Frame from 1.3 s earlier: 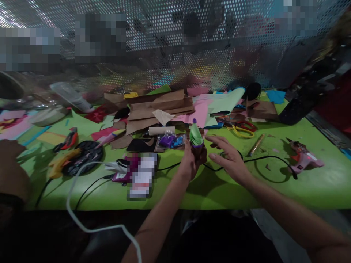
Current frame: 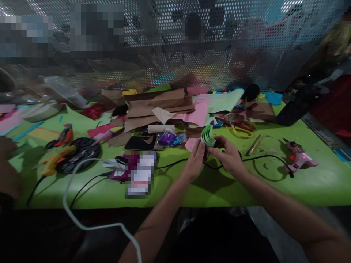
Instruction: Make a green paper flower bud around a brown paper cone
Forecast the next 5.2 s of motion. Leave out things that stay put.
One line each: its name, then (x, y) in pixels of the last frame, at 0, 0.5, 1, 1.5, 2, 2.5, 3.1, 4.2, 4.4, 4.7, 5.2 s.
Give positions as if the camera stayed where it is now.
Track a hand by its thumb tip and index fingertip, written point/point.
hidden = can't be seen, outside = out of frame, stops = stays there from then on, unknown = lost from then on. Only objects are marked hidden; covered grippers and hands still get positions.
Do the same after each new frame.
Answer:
green paper flower bud on brown cone: (207, 138) (207, 137) (209, 138) (210, 138) (211, 138) (212, 137) (215, 133) (218, 134) (218, 133) (219, 134) (221, 136)
left hand: (205, 141)/(207, 140) (201, 139)/(207, 147) (203, 140)/(207, 147) (204, 141)/(207, 146) (206, 142)/(208, 147) (207, 141)/(208, 144) (216, 150)/(210, 142) (216, 151)/(209, 144) stops
right hand: (207, 148)/(210, 142) (207, 148)/(209, 142) (206, 150)/(209, 140) (206, 151)/(208, 141) (206, 149)/(208, 142) (208, 147)/(209, 140) (214, 142)/(213, 139) stops

